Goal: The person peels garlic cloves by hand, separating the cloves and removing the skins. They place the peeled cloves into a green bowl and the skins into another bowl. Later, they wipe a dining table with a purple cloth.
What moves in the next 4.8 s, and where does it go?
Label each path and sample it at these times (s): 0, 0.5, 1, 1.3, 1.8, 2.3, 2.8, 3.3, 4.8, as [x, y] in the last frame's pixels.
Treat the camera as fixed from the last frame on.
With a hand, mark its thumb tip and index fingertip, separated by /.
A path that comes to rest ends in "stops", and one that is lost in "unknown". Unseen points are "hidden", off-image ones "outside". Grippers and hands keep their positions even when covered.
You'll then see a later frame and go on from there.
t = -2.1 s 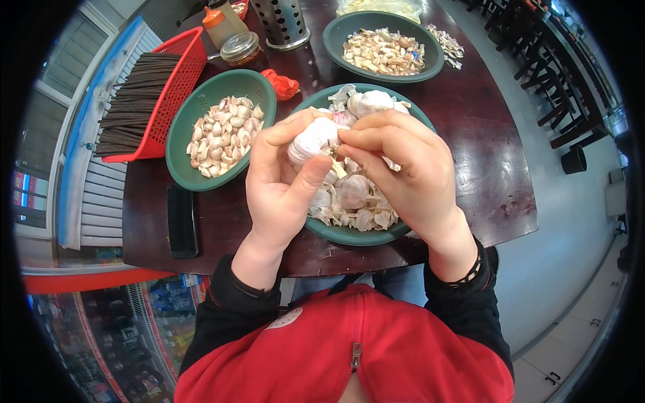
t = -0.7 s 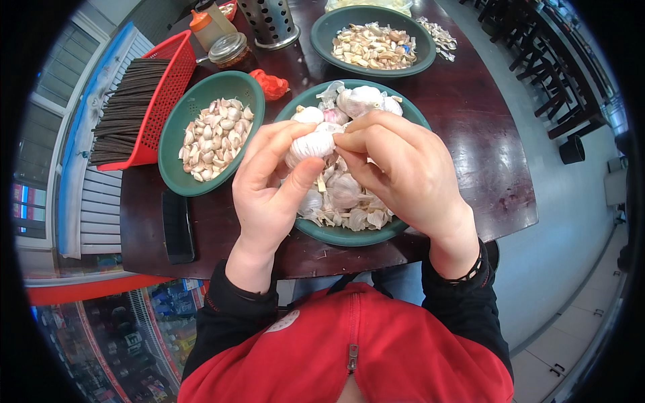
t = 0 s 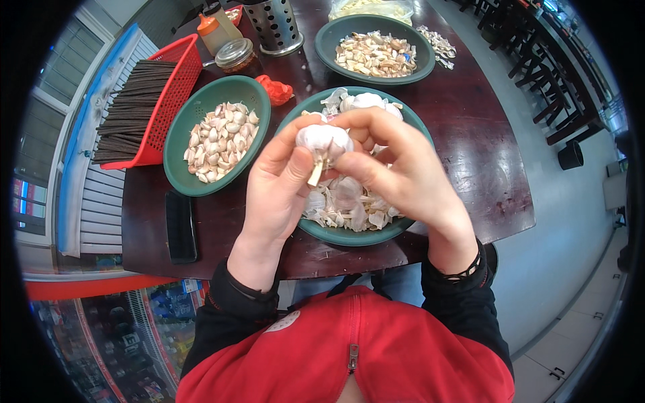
white garlic bulb with stem: [324, 144] [337, 162] [316, 156] [307, 159] [316, 167] [319, 151] [314, 163] [328, 165] [328, 155]
left hand: [299, 151]/[318, 118] [297, 159]/[332, 127] [299, 160]/[315, 108] [338, 172]/[307, 125] [329, 184]/[323, 138] [343, 178]/[315, 113] [328, 198]/[314, 113] [332, 192]/[330, 124] [316, 186]/[314, 123]
right hand: [341, 150]/[341, 131] [346, 129]/[352, 130] [338, 162]/[330, 135] [336, 164]/[327, 146] [336, 175]/[339, 166] [368, 137]/[366, 113] [355, 128]/[356, 126] [341, 140]/[323, 130] [350, 129]/[334, 133]

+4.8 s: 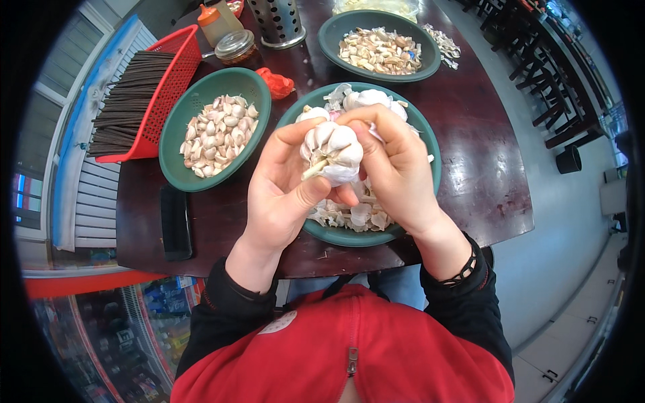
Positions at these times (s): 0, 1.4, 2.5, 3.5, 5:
white garlic bulb with stem: [332, 153] [326, 146] [324, 142] [320, 133] [326, 159]
left hand: [319, 186]/[318, 119] [328, 180]/[307, 119] [310, 174]/[299, 115] [303, 140]/[311, 111] [283, 131]/[335, 132]
right hand: [355, 127]/[338, 130] [365, 149]/[368, 141] [392, 122]/[371, 114] [338, 165]/[338, 154] [346, 195]/[344, 177]

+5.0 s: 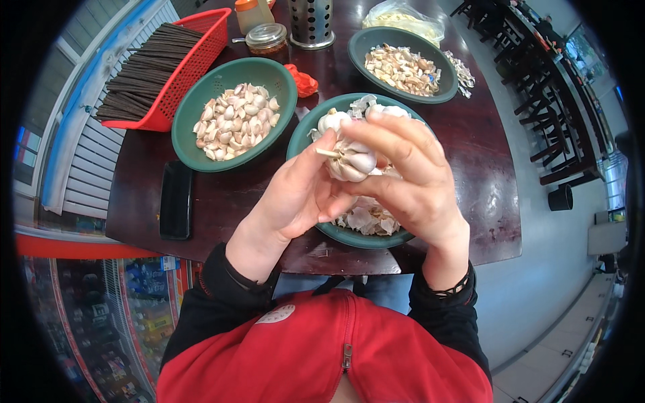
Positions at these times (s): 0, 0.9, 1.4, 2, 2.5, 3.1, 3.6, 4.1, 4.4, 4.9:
white garlic bulb with stem: [351, 160] [356, 174] [347, 176] [352, 180] [341, 169] [322, 174] [324, 184] [325, 184] [328, 183] [331, 189]
cluster of garlic cloves: hidden hidden hidden hidden [375, 165] [369, 168] [364, 171] [356, 168] [361, 171] [361, 180]
left hand: [314, 127]/[361, 137] [374, 220]/[361, 145] [369, 205]/[359, 154] [371, 210]/[360, 163] [322, 145]/[360, 151] [349, 170]/[362, 148] [362, 194]/[366, 150] [362, 181]/[368, 150] [368, 193]/[366, 155] [370, 193]/[372, 165]
right hand: [363, 197]/[366, 179] [347, 176]/[348, 146] [364, 167]/[345, 150] [369, 172]/[341, 155] [394, 131]/[338, 127] [363, 199]/[364, 137] [374, 191]/[366, 148] [384, 173]/[365, 146] [371, 182]/[369, 150] [380, 169]/[375, 159]

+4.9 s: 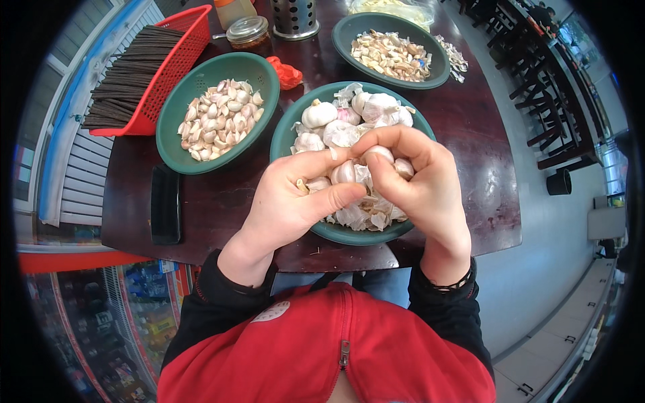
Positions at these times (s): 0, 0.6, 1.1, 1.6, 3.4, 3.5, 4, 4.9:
white garlic bulb with stem: [316, 185] [327, 212] [326, 214] [325, 202] [340, 142] [337, 146] [342, 154] [340, 157]
cluster of garlic cloves: [348, 174] [340, 166] [341, 168] [334, 161] hidden hidden hidden hidden
left hand: [358, 189]/[359, 158] [335, 159]/[360, 133] [333, 163]/[363, 127] [307, 137]/[349, 150] [326, 144]/[339, 107] [328, 162]/[336, 108] [340, 177]/[339, 114] [323, 169]/[335, 111]
right hand: [368, 162]/[362, 152] [352, 153]/[347, 153] [357, 146]/[348, 148] [342, 181]/[342, 143] [357, 174]/[351, 121] [358, 179]/[353, 134] [364, 165]/[361, 137] [410, 119]/[391, 123]

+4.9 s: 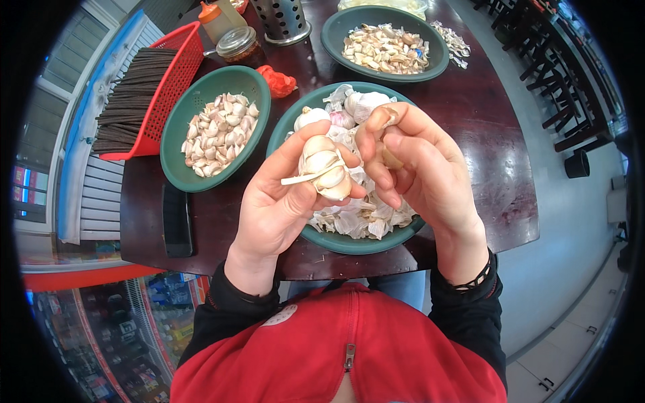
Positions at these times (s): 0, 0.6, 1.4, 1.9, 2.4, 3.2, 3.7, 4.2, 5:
white garlic bulb with stem: [324, 168] [311, 167] [322, 168] [313, 152] [315, 158] [328, 160] [322, 164] [316, 168] [338, 169]
left hand: [302, 185]/[319, 119] [297, 196]/[302, 113] [341, 198]/[316, 132] [286, 158]/[311, 120] [310, 186]/[302, 121] [337, 192]/[325, 125] [316, 183]/[319, 136] [321, 188]/[317, 148] [336, 188]/[308, 115]
right hand: [395, 120]/[375, 127] [365, 157]/[365, 121] [355, 182]/[344, 156] [403, 105]/[397, 122] [330, 181]/[333, 140] [377, 132]/[366, 133] [347, 179]/[345, 149] [346, 189]/[343, 171] [375, 146]/[372, 117]

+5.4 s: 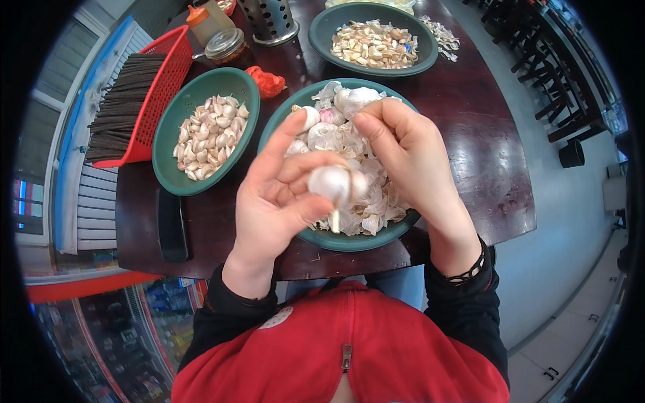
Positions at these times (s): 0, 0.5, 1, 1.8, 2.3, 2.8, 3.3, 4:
white garlic bulb with stem: [336, 186] [318, 162] [310, 154] [309, 162] [303, 161] [322, 165] [305, 163] [302, 157]
left hand: [331, 207]/[300, 111] [312, 174]/[299, 116] [280, 152]/[304, 124] [316, 183]/[292, 149] [280, 193]/[291, 144] [314, 179]/[305, 142] [294, 173]/[300, 138] [304, 177]/[296, 136]
right hand: [356, 121]/[357, 121] [336, 169]/[328, 144] [357, 137]/[352, 128] [339, 179]/[345, 173] [362, 132]/[355, 119] [342, 181]/[328, 151] [357, 133]/[333, 145] outside

